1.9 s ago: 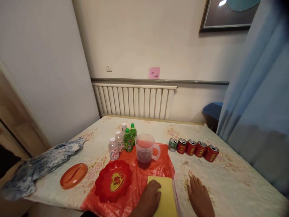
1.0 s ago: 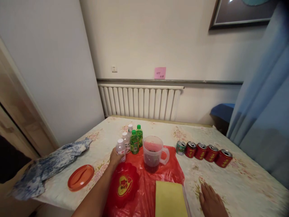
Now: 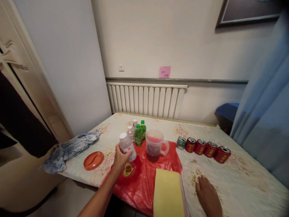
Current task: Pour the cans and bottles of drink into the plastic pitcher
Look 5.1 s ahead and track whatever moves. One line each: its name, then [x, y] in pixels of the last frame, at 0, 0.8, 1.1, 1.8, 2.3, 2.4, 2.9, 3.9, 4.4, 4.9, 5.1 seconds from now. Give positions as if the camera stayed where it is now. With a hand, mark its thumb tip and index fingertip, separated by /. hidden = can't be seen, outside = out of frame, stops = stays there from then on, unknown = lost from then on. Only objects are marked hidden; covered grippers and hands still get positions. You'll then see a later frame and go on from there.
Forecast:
clear bottle with white floral label: [127, 147] [157, 185] [160, 194] [160, 206] [144, 192] [140, 183] [134, 173] [132, 171] [128, 154] stops
white bottle cap: [123, 136] [162, 168] [169, 179] [172, 187] [177, 173] [175, 169] [167, 162] [167, 176] stops
left hand: [130, 150]/[124, 143] [160, 197]/[154, 174] [161, 207]/[158, 181] outside/[162, 193] [147, 194]/[142, 176] [142, 184]/[136, 169] [136, 173]/[131, 161] [134, 173]/[130, 160] [130, 157]/[127, 147] [131, 156]/[131, 147] [130, 155]/[131, 146]
right hand: [198, 186]/[197, 179] [162, 173]/[163, 162] [165, 178]/[165, 177] [173, 191]/[165, 181] [177, 168]/[176, 170] [175, 166]/[175, 165] [166, 163]/[166, 159] [169, 182]/[166, 170] [169, 149]/[171, 145] [164, 142]/[164, 147] [162, 140]/[165, 146]

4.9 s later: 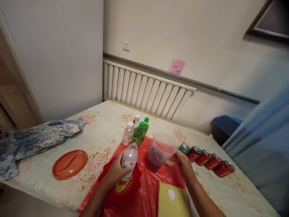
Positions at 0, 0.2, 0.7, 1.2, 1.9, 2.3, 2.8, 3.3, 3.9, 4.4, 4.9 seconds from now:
translucent plastic pitcher: [161, 151] [160, 150] [160, 152] [160, 156] [153, 159] [149, 159] [144, 160] [140, 161] [135, 162] [128, 164] [121, 167]
left hand: [132, 167]/[131, 152] [131, 166]/[131, 150] [130, 171]/[133, 154] [128, 173]/[132, 155] [127, 176]/[132, 158] stops

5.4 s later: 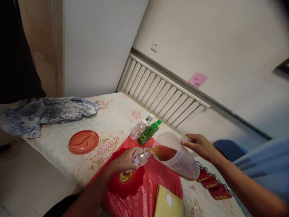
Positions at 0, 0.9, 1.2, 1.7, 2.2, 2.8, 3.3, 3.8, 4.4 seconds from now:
white bottle cap: [169, 200] [169, 200] [169, 200] [169, 200] [169, 200] [170, 188] [159, 154] [157, 152] [151, 150]
translucent plastic pitcher: [176, 156] [170, 157] [169, 154] [164, 150] [169, 148] stops
right hand: [180, 141]/[189, 147] [181, 144]/[190, 151] [187, 142]/[189, 153] [182, 149]/[182, 157] [175, 184]/[178, 174] [169, 192]/[168, 187] [163, 158]/[155, 151] [155, 156]/[151, 150] [156, 155]/[146, 150]

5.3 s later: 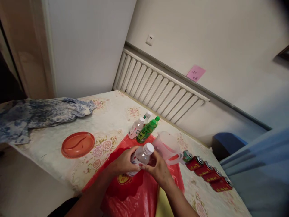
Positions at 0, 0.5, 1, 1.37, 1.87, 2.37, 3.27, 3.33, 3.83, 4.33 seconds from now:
clear bottle with white floral label: [140, 160] [157, 165] [200, 180] [207, 170] [195, 162] [196, 162] [194, 162] stops
white bottle cap: [149, 148] [162, 155] [211, 171] [218, 166] [205, 157] stops
left hand: [139, 168]/[145, 152] [148, 176]/[152, 153] [147, 162]/[148, 152] [146, 156]/[147, 150] [144, 156]/[146, 150] [145, 157]/[146, 151] [144, 157]/[146, 150] [144, 157]/[146, 150] [144, 157]/[145, 150] [141, 154]/[142, 148]
right hand: [140, 166]/[144, 149] [144, 174]/[151, 155] [189, 183]/[191, 171] [201, 169]/[205, 168] [193, 161]/[197, 161] [187, 168]/[190, 169] [185, 168]/[187, 168] [185, 169]/[187, 168] [186, 173]/[188, 170] unknown

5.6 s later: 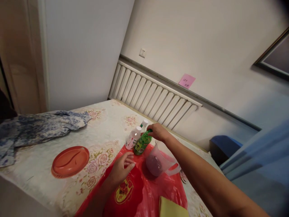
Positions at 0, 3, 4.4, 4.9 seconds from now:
translucent plastic pitcher: [159, 160] [159, 160] [173, 159] [174, 159]
green tea bottle: [142, 143] [134, 159] [137, 163] [138, 164]
green bottle cap: [149, 131] outside stops
left hand: [135, 163]/[134, 155] [135, 170]/[135, 153] [132, 177]/[138, 159] [132, 178]/[139, 160]

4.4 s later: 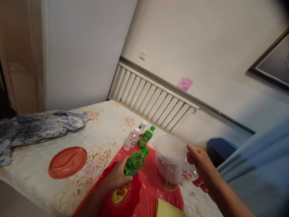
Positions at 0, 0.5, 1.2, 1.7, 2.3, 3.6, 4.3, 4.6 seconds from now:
translucent plastic pitcher: [170, 161] [172, 161] [173, 160] [173, 159] stops
right hand: [187, 144]/[191, 158] [185, 142]/[193, 153] [183, 141]/[193, 149] [182, 141]/[192, 149] [181, 141]/[192, 148] [180, 140]/[192, 147] stops

